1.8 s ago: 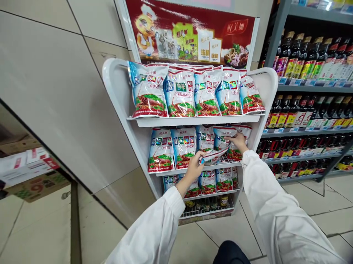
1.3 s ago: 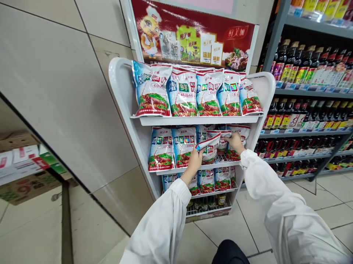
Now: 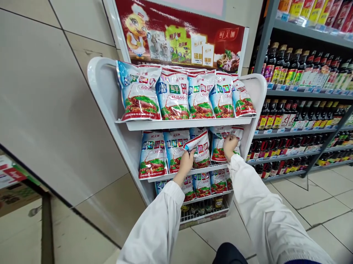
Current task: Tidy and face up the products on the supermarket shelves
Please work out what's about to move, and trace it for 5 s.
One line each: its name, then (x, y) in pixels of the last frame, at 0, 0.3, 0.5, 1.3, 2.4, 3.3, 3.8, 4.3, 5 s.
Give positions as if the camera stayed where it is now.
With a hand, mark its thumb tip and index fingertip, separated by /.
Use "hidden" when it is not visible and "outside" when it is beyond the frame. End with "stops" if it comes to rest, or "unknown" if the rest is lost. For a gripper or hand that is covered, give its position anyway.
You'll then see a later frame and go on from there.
white and blue seasoning bag: (199, 150) (198, 150) (199, 149) (198, 151) (197, 152) (198, 151) (196, 151) (205, 148) (212, 145)
left hand: (194, 149)/(193, 151) (194, 150)/(193, 152) (194, 150)/(193, 151) (193, 150)/(193, 151) (192, 152)/(191, 154) (193, 151)/(193, 152) (192, 152)/(191, 154) (198, 144)/(198, 147) (207, 150)/(205, 151)
right hand: (229, 134)/(226, 135) (220, 131)/(217, 132) (218, 134)/(217, 132) (210, 137)/(208, 140) (211, 153)/(218, 144) (211, 144)/(218, 136) (204, 143)/(205, 141) unknown

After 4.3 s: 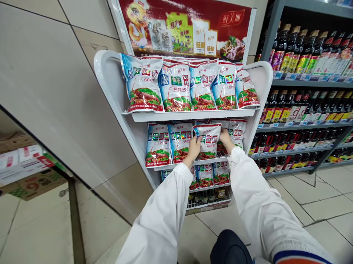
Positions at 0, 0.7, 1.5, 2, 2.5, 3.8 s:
white and blue seasoning bag: (207, 141) (215, 138) (217, 136) stops
white and blue seasoning bag: (198, 126) (198, 126) (197, 134) (202, 136) stops
left hand: (201, 136)/(201, 140) (209, 143)/(208, 144) (202, 138)/(203, 129) (203, 122)/(202, 121) (204, 124)/(203, 122) (200, 138)/(194, 132)

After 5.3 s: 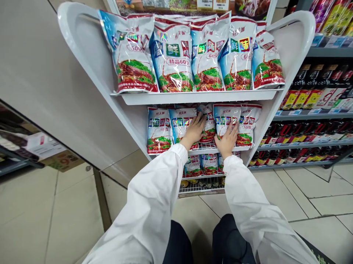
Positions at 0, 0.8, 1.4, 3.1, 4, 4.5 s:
left hand: (205, 135)/(206, 118) (190, 147)/(186, 134) (169, 206)/(170, 199) (160, 172)/(150, 170) stops
right hand: (218, 135)/(233, 122) (220, 130)/(237, 122) (216, 153)/(220, 142) (225, 177)/(230, 176) (214, 177)/(217, 175) (214, 178)/(218, 176)

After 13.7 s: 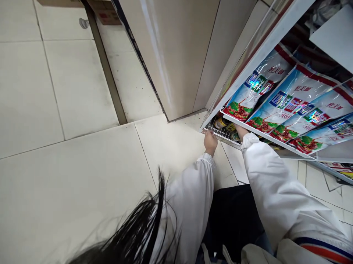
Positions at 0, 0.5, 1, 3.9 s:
left hand: (212, 137)/(213, 133) (214, 147)/(212, 145) (215, 149)/(212, 147) (217, 152)/(213, 150)

